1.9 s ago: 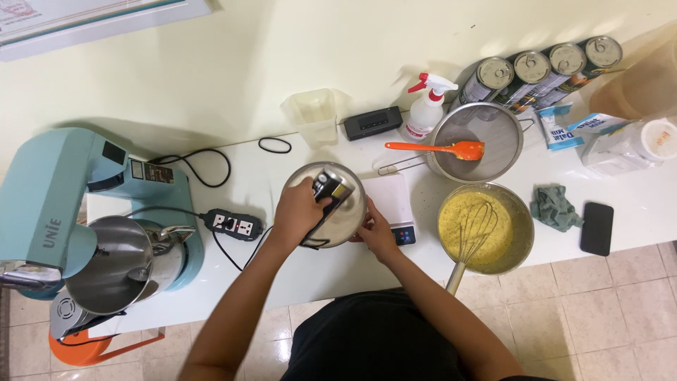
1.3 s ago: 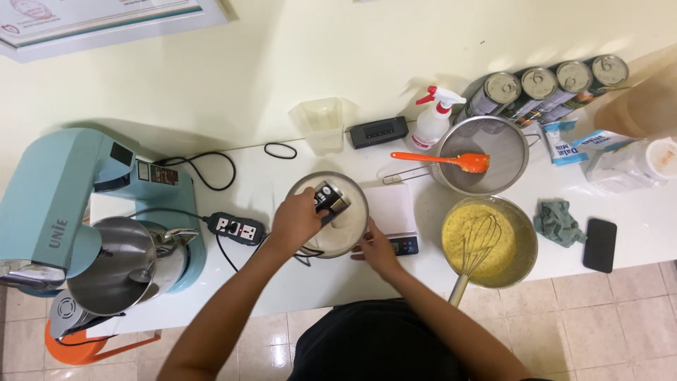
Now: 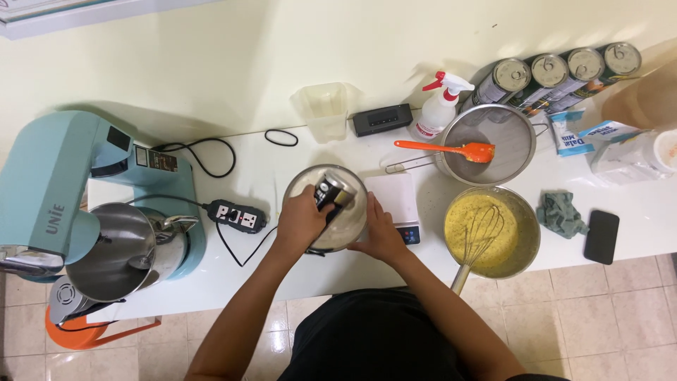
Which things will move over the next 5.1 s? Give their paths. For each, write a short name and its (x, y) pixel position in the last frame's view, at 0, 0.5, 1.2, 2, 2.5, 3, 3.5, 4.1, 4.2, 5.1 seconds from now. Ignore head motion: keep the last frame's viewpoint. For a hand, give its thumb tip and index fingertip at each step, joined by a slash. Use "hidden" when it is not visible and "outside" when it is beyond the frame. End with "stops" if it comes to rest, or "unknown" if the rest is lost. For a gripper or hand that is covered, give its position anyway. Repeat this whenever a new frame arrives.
black and silver electric hand mixer: (329, 198) (326, 207) (310, 216) (321, 209) (314, 207) (319, 200) (322, 191) (320, 218) (315, 214) (334, 205)
left hand: (332, 208)/(313, 201) (329, 216)/(311, 212) (314, 225)/(296, 222) (324, 216)/(306, 213) (319, 216)/(303, 212) (325, 211)/(307, 207) (328, 198)/(310, 195) (325, 224)/(307, 221) (321, 220)/(303, 218) (339, 214)/(321, 210)
right hand: (350, 249)/(371, 191) (343, 253)/(371, 192) (343, 253)/(372, 192) (342, 253)/(371, 192) (342, 253)/(372, 192) (343, 254)/(372, 193) (358, 229)/(367, 201) (374, 199)/(375, 178) (376, 197)/(379, 179) (361, 226)/(361, 206)

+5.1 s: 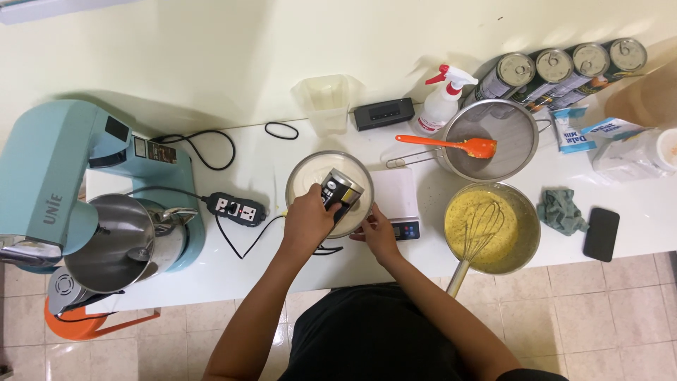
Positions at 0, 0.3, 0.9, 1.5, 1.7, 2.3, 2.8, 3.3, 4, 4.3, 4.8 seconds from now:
black and silver electric hand mixer: (334, 198) (321, 210) (321, 205) (331, 184) (326, 199) (327, 194) (329, 192) (325, 195) (328, 190) (324, 180) (330, 193)
left hand: (339, 207)/(321, 202) (326, 218)/(307, 215) (326, 213)/(307, 208) (337, 192)/(319, 188) (330, 208)/(311, 202) (330, 203)/(311, 198) (332, 198)/(315, 194) (327, 199)/(311, 195) (330, 195)/(313, 192) (327, 185)/(311, 184) (334, 199)/(315, 196)
right hand: (361, 219)/(361, 200) (370, 204)/(371, 178) (368, 204)/(368, 180) (349, 236)/(377, 179) (348, 235)/(376, 179) (348, 236)/(377, 179) (347, 236)/(377, 178) (348, 236)/(377, 179) (347, 236)/(378, 179) (351, 227)/(379, 181) (362, 208)/(370, 181)

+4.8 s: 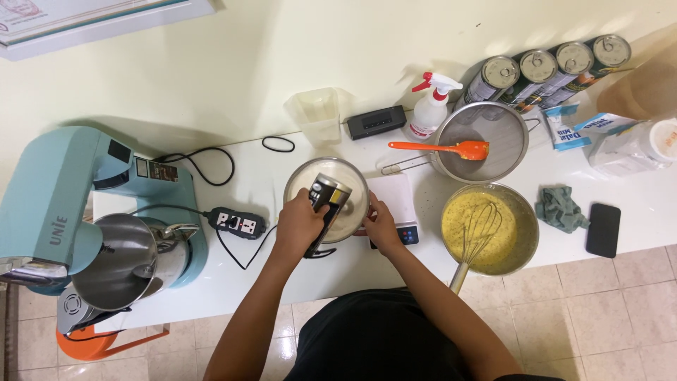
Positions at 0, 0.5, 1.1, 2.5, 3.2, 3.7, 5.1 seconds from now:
black and silver electric hand mixer: (325, 202) (315, 191) (316, 192) (323, 198) (301, 201) (316, 208) (315, 200)
left hand: (328, 208)/(310, 206) (319, 196)/(303, 195) (319, 199)/(304, 198) (325, 203)/(308, 201) (308, 207)/(291, 205) (319, 214)/(302, 212) (317, 207)/(301, 202)
right hand: (358, 216)/(365, 188) (354, 224)/(367, 190) (354, 224)/(364, 191) (355, 217)/(362, 190) (369, 204)/(369, 186) (368, 201)/(364, 177) (353, 219)/(354, 197)

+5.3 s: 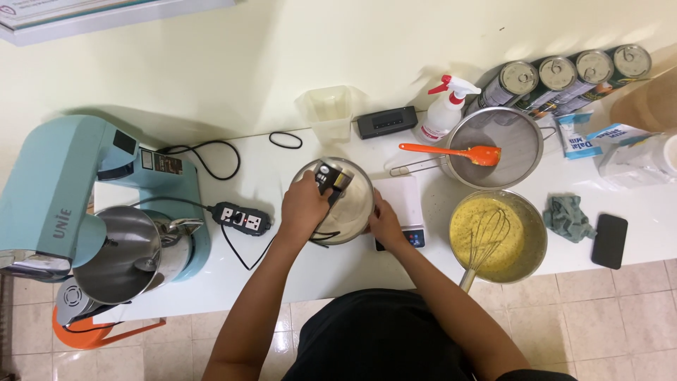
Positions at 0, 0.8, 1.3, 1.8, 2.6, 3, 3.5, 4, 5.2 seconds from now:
black and silver electric hand mixer: (327, 186) (326, 212) (336, 185) (325, 189) (321, 194) (341, 193) (321, 216) (329, 196) (329, 201)
left hand: (330, 192)/(314, 187) (329, 221)/(312, 217) (338, 195)/(321, 192) (328, 197)/(312, 195) (325, 201)/(309, 197) (345, 202)/(329, 198) (324, 224)/(307, 219) (333, 206)/(317, 204) (330, 209)/(314, 204)
right hand: (367, 211)/(367, 188) (371, 211)/(370, 186) (373, 211)/(387, 191) (366, 212)/(370, 190) (366, 221)/(371, 197) (369, 220)/(372, 195) (375, 194)/(369, 175) (362, 228)/(367, 208) (363, 226)/(371, 200)

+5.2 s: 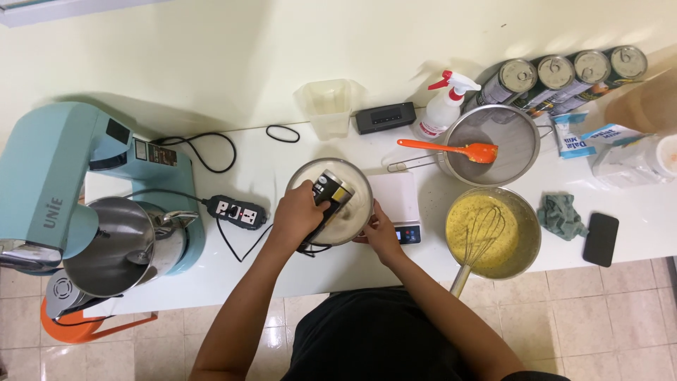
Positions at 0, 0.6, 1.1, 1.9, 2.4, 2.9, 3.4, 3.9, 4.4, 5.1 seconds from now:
black and silver electric hand mixer: (327, 197) (338, 201) (311, 190) (325, 200) (330, 191) (325, 185) (329, 193) (330, 198) (323, 200) (304, 235)
left hand: (328, 205)/(312, 199) (340, 210)/(323, 206) (316, 197)/(298, 195) (328, 209)/(313, 204) (334, 199)/(315, 197) (326, 195)/(310, 193) (331, 200)/(313, 196) (334, 202)/(317, 197) (314, 182)/(312, 201) (288, 223)/(290, 242)
right hand: (360, 222)/(368, 196) (366, 215)/(370, 187) (366, 208)/(365, 179) (360, 220)/(366, 199) (371, 208)/(373, 186) (361, 221)/(362, 202) (368, 208)/(370, 188) (355, 228)/(359, 209) (359, 217)/(360, 194) (351, 242)/(368, 215)

